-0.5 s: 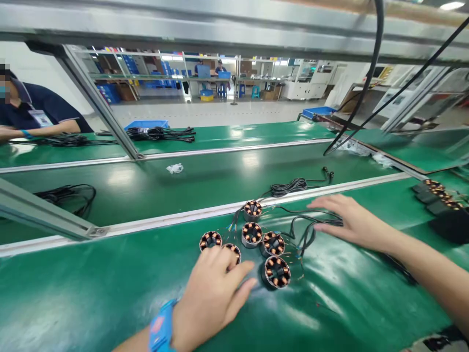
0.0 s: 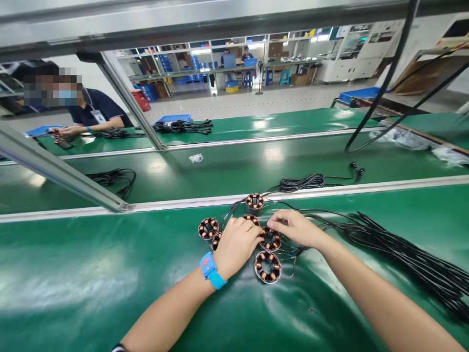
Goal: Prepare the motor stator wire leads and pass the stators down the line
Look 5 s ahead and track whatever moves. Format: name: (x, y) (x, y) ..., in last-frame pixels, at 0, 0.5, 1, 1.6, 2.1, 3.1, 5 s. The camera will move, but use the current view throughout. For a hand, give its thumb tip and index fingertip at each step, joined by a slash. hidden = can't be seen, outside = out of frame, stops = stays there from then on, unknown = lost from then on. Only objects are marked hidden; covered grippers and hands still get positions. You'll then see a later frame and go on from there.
bunch of four copper-wound stators with black cables: (265, 238) (265, 238) (265, 238) (265, 238) (259, 246) (415, 213) hidden
left hand: (260, 238)/(260, 235) (258, 230)/(259, 233) (258, 210)/(262, 211) (269, 265)/(269, 241) (266, 273)/(257, 259) (356, 288)/(355, 264) (223, 263)/(225, 246)
right hand: (268, 222)/(270, 229) (274, 213)/(276, 222) (269, 198)/(272, 206) (295, 248)/(296, 208) (304, 224)/(304, 221) outside (319, 193)/(307, 179)

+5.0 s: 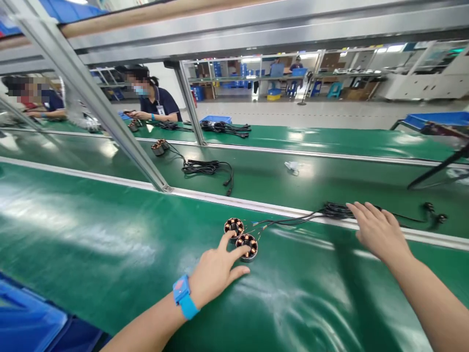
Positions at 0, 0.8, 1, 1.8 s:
copper-wound motor stator: (234, 229) (271, 230) (296, 241) (299, 239)
copper-wound motor stator: (247, 247) (266, 252) (286, 262) (294, 263)
coiled black power cords: (344, 211) outside outside outside
left hand: (242, 264)/(246, 248) (264, 266)/(263, 254) (282, 282)/(286, 263) (298, 281)/(304, 290)

